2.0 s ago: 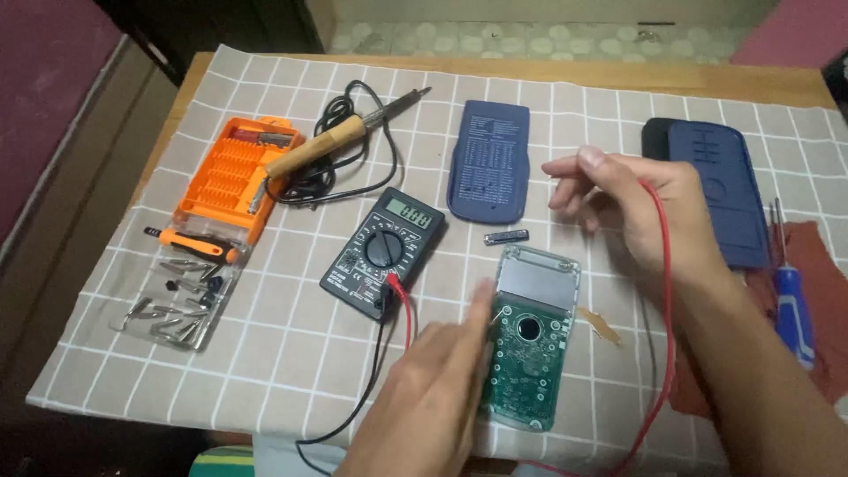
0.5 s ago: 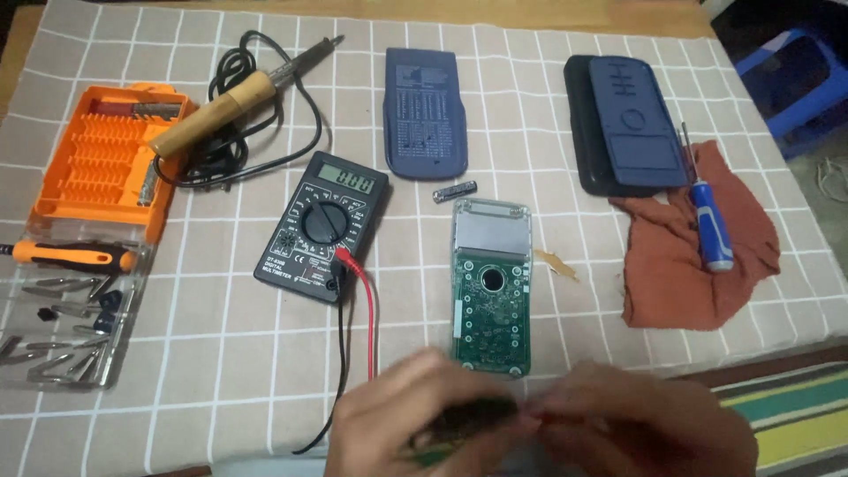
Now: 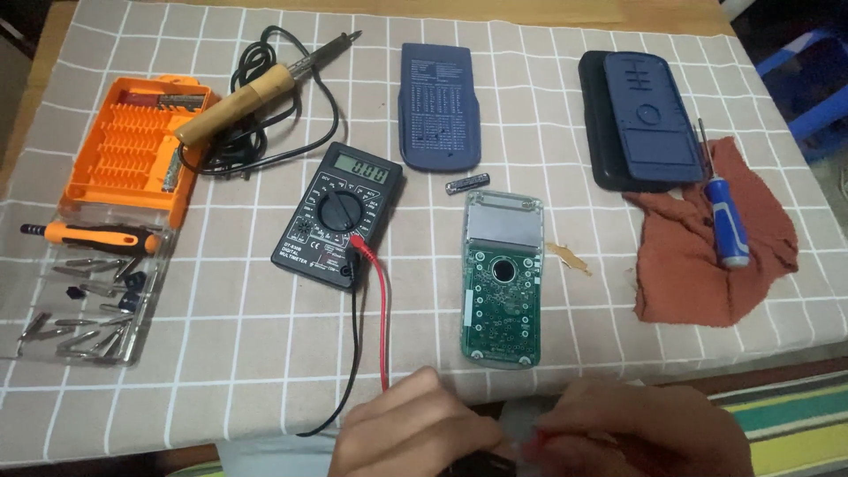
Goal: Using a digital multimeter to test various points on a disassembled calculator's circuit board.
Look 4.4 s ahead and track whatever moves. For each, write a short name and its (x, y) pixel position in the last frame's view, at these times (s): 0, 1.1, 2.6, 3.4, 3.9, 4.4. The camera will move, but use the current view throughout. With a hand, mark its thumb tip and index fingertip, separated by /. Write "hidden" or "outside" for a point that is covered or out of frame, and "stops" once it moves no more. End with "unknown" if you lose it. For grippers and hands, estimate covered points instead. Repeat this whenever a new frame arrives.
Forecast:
red multimeter probe: (541, 439) (564, 433) (540, 417) (577, 451) (556, 408) (569, 396)
black multimeter probe: (480, 465) (519, 434) (512, 406) (506, 463) (488, 419) (502, 427)
left hand: (502, 430)/(510, 456) (534, 393)/(548, 422) (545, 388)/(531, 426) (550, 438)/(561, 448) (527, 386)/(533, 410) (556, 392)/(556, 384)
right hand: (534, 442)/(539, 443) (572, 432)/(580, 457) (544, 435)/(546, 455) (581, 431)/(571, 453) (550, 421)/(539, 413) (579, 413)/(571, 407)

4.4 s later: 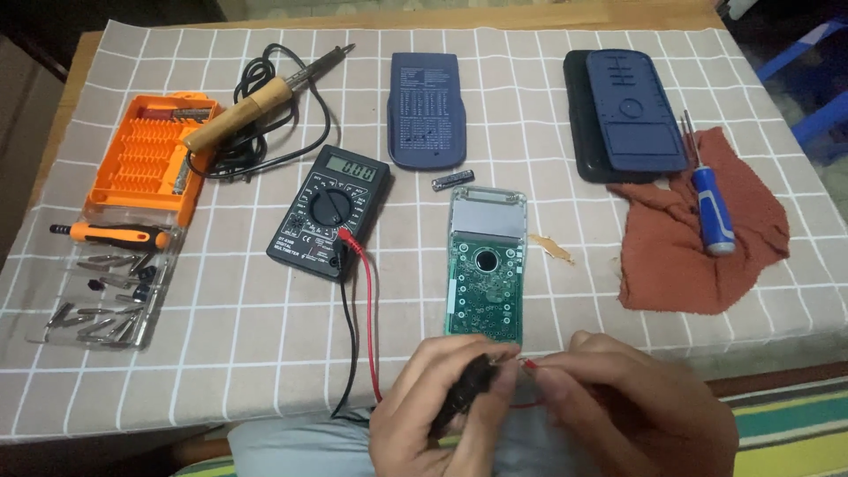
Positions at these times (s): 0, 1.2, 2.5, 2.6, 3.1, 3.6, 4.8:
red multimeter probe: (534, 367) (550, 265) stops
black multimeter probe: (464, 391) (483, 287) (493, 280) stops
left hand: (514, 358)/(516, 352) (482, 300)/(484, 274) (478, 290)/(490, 283) (477, 289)/(487, 286) (475, 292)/(485, 280) stops
right hand: (542, 381)/(536, 377) (548, 272)/(550, 263) stops

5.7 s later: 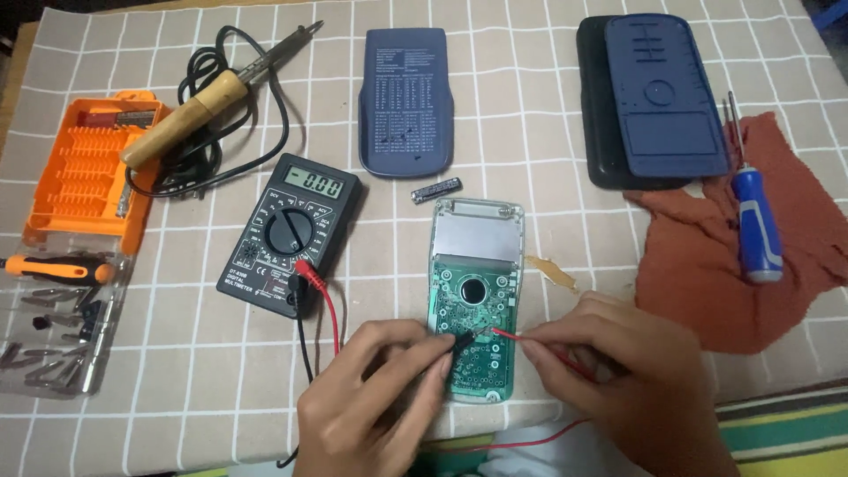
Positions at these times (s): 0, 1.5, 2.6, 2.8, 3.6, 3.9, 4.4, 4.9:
right hand: (522, 353)/(523, 339) (520, 357)/(520, 341) (533, 360)/(530, 348) (531, 360)/(531, 351) (534, 365)/(527, 346) (528, 366)/(524, 352) (526, 363)/(530, 352) (527, 363)/(534, 357)

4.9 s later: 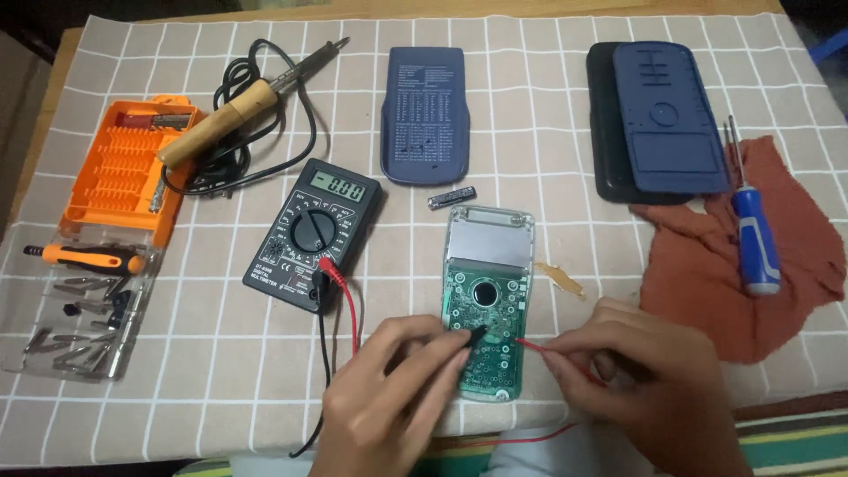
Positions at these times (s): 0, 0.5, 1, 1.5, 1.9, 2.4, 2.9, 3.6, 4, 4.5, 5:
red multimeter probe: (549, 352) (552, 337) (522, 336) (521, 334) (524, 335) (524, 334) (519, 332) stops
black multimeter probe: (473, 338) (443, 357) (449, 345) stops
left hand: (463, 356)/(465, 331) (435, 361)/(439, 352) (441, 358)/(444, 346) stops
right hand: (537, 361)/(544, 355) (546, 347)/(550, 338) (515, 348)/(509, 333) (515, 347)/(510, 330) (517, 345)/(510, 331) (515, 348)/(509, 330) (514, 346)/(508, 329) (513, 347)/(503, 328) stops

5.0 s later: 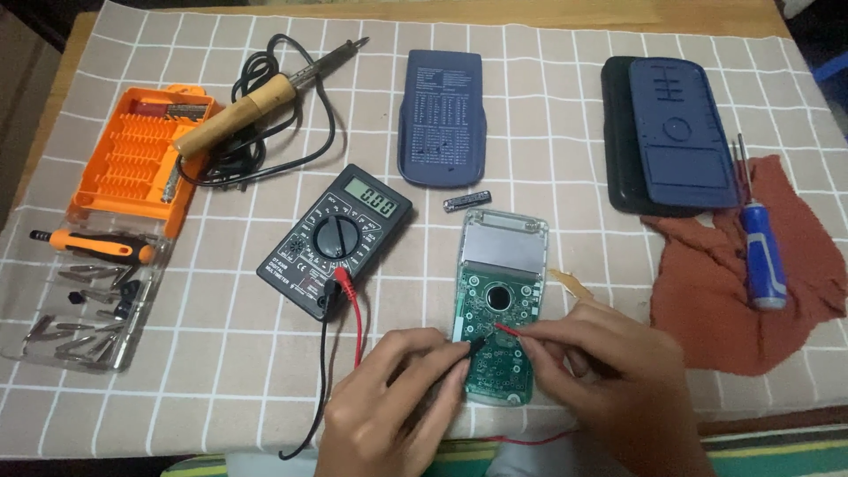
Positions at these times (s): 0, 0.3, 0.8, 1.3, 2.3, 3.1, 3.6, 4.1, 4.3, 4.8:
red multimeter probe: (527, 337) (530, 340) (572, 314) (566, 292) (576, 308) (511, 292) (501, 298) stops
black multimeter probe: (472, 348) (471, 349) (425, 347) (431, 362) (420, 335) (436, 318) (435, 321) stops
left hand: (461, 363)/(466, 348) (462, 357)/(467, 352) (436, 354)/(445, 323) (435, 374)/(449, 339) (428, 344)/(434, 301) (427, 336)/(436, 313) (431, 341)/(436, 313) stops
right hand: (520, 351)/(513, 334) (523, 348)/(514, 332) (581, 326)/(573, 321) (575, 312)/(562, 296) (557, 305)/(549, 294) (509, 299)/(494, 276) (507, 302)/(488, 282) stops

